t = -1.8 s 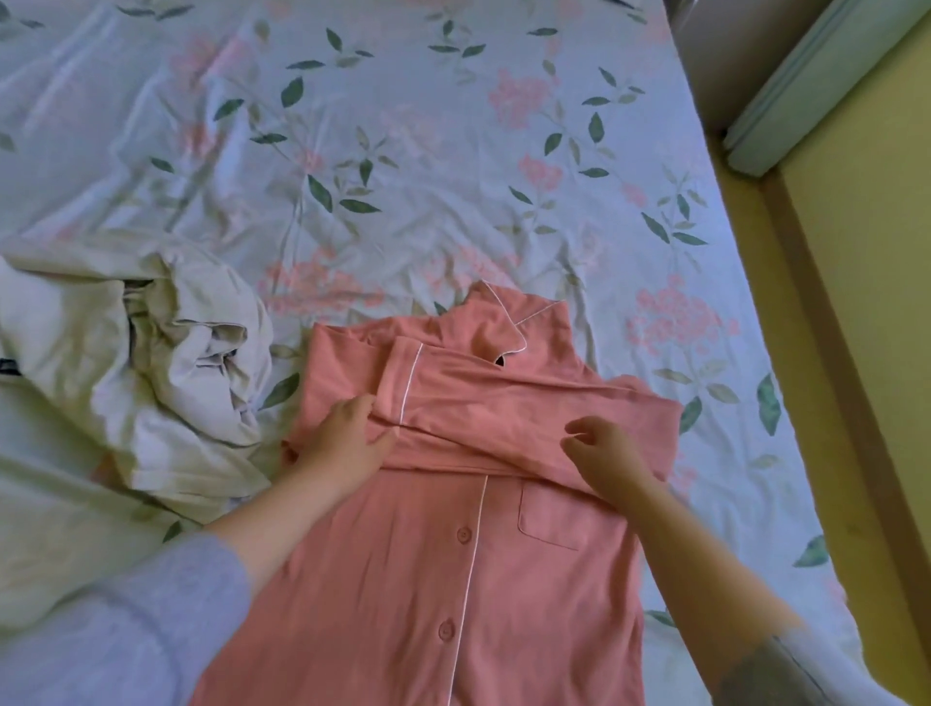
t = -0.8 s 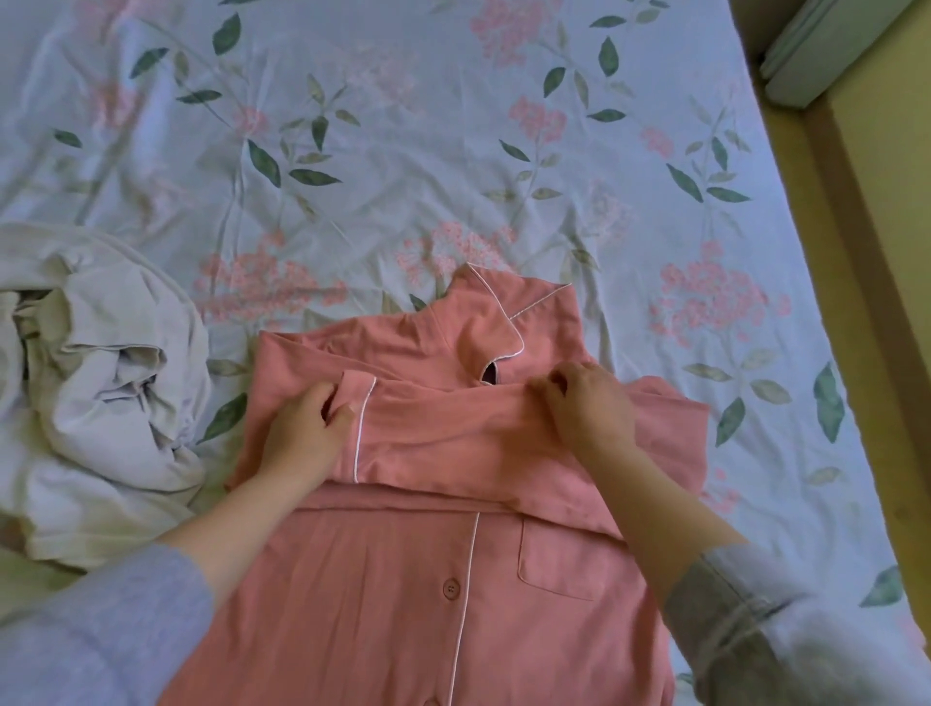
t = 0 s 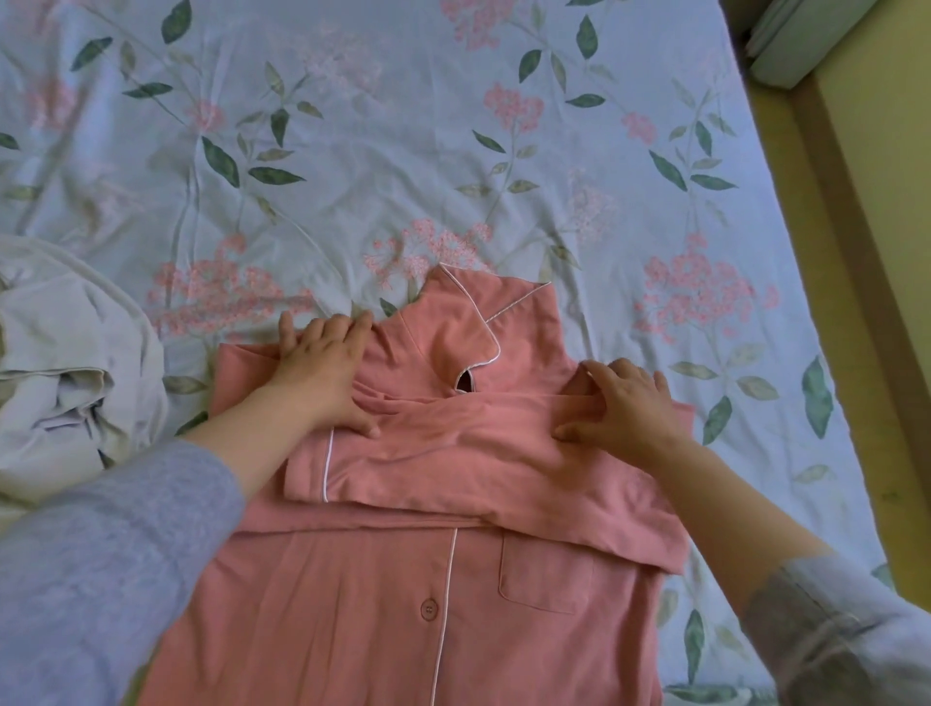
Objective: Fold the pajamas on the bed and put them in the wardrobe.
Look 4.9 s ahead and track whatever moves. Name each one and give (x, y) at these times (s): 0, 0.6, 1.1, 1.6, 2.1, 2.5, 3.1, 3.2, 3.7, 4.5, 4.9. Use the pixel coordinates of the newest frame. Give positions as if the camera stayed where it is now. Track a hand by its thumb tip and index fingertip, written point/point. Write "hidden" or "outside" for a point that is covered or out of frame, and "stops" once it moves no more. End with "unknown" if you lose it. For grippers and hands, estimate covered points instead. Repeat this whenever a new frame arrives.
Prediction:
pink pajama top: (436, 531) (430, 556) outside outside outside outside outside outside outside (471, 646) (466, 659)
left hand: (385, 429)/(363, 312) (351, 415)/(318, 393) (237, 630)/(183, 680) outside outside outside outside outside/(304, 678) (361, 645)/(354, 552) (404, 453)/(386, 438) (378, 463)/(352, 466)
right hand: (554, 430)/(578, 374) (588, 429)/(642, 436) (659, 662)/outside outside outside outside outside outside (552, 648)/(554, 580) (627, 459)/(642, 475) (638, 471)/(674, 500)

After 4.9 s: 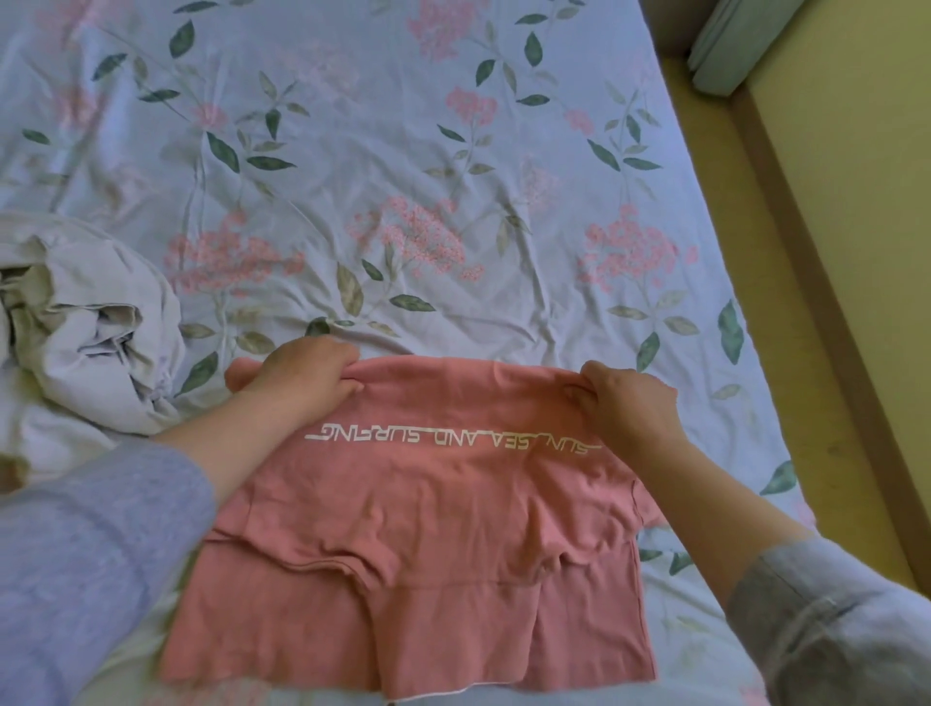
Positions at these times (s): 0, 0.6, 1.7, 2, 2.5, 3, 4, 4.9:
pink pajama top: (436, 517) (454, 521) (311, 529) (318, 533) (321, 547) (267, 498) (261, 513) (274, 500)
left hand: (363, 378)/(341, 378) (456, 485)/(451, 434) (224, 505)/(228, 512) (218, 467)/(230, 478) (259, 543)/(250, 511) (181, 453)/(169, 460) (178, 482)/(141, 459) (179, 454)/(163, 458)
right hand: (572, 375)/(601, 394) (603, 393)/(625, 416) (322, 539)/(356, 530) (253, 628)/(239, 594) (292, 427)/(282, 384) (292, 363)/(327, 349) (307, 380)/(333, 332) (316, 484)/(380, 469)

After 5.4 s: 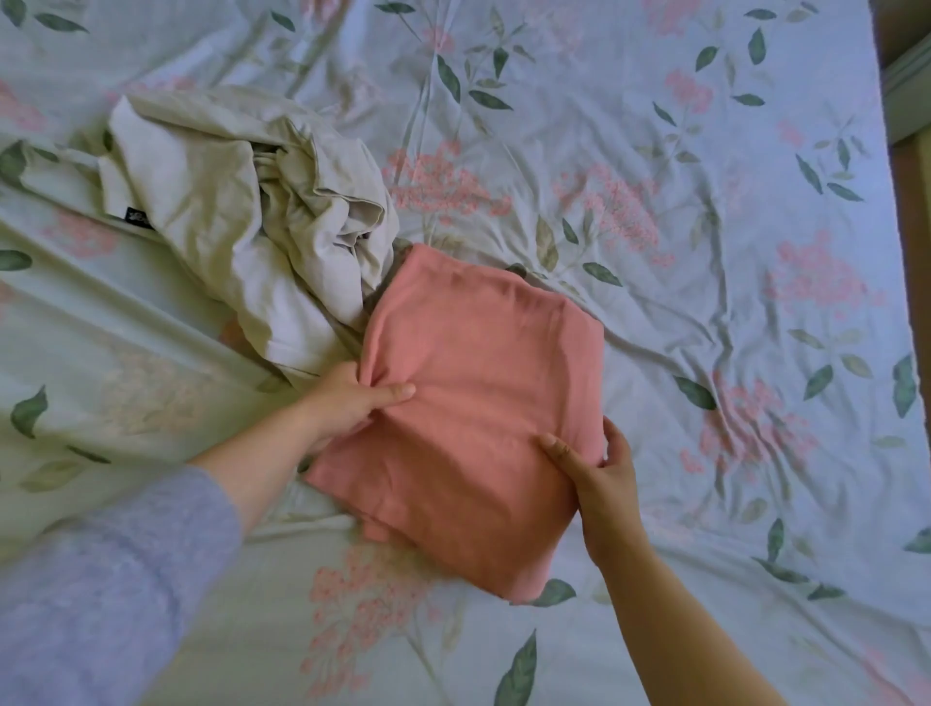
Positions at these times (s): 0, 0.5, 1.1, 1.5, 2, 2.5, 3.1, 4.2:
pink pajama top: (468, 419) (582, 514) (537, 491) (550, 480) (528, 490) (541, 484) (539, 486) (519, 485)
left hand: (419, 389)/(402, 371) (488, 395)/(450, 369) (475, 394)/(471, 396) (503, 427)/(486, 446) (446, 513)/(420, 508) (565, 574)/(546, 472) (480, 609)/(504, 530) (440, 508)/(408, 513)
right hand: (535, 437)/(589, 410) (789, 487)/(784, 405) (637, 467)/(669, 428) (630, 458)/(683, 425) (600, 514)/(660, 476) (569, 520)/(603, 454) (583, 538)/(661, 477) (531, 491)/(548, 424)

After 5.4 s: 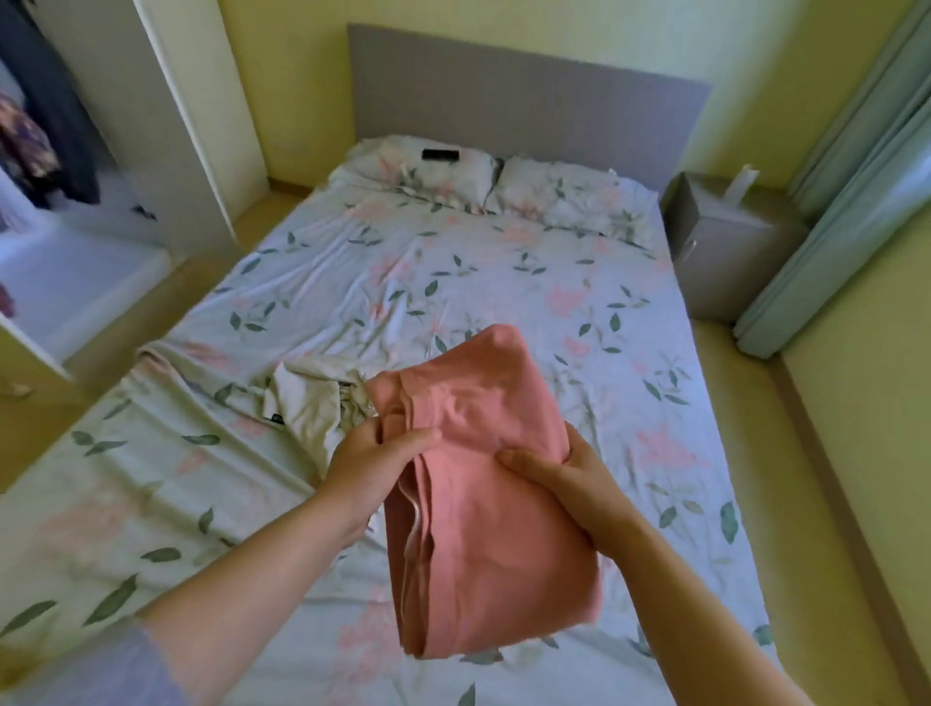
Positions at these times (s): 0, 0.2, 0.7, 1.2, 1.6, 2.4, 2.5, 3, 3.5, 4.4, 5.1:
pink pajama top: (487, 495) (519, 446) outside hidden hidden outside outside outside outside outside outside
left hand: (441, 435)/(438, 428) (441, 359)/(437, 341) unknown
right hand: (503, 459)/(519, 424) (544, 386)/(549, 328) outside unknown

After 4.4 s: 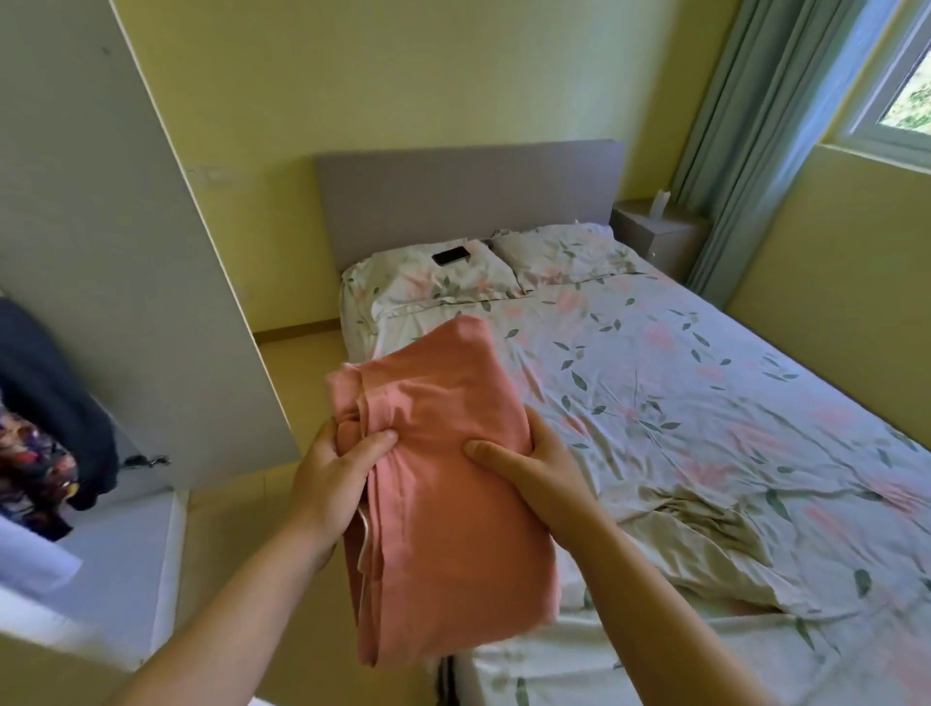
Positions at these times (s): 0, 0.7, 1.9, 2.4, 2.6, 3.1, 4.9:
pink pajama top: (448, 492) (210, 370) outside outside outside outside outside
left hand: (400, 431)/(389, 417) (116, 338)/(99, 346) outside outside outside outside unknown
right hand: (469, 445)/(490, 405) (198, 318)/(195, 296) outside outside outside outside unknown

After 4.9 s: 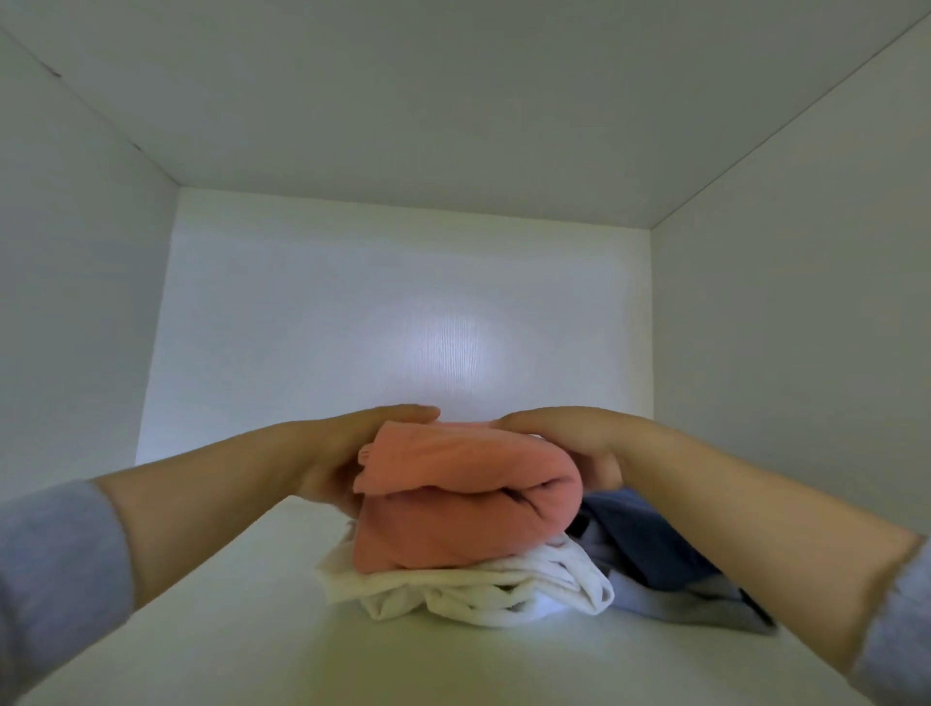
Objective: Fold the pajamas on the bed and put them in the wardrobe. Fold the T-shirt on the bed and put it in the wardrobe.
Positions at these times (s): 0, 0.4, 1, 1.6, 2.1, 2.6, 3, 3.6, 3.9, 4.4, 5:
pink pajama top: (465, 492) (465, 500) (472, 497) (485, 505) (485, 505) (485, 505) (485, 505) hidden hidden hidden hidden
right hand: (487, 433)/(484, 460) (488, 461)/(496, 478) (517, 456)/(514, 485) (606, 397)/(577, 384) outside/(803, 622) unknown

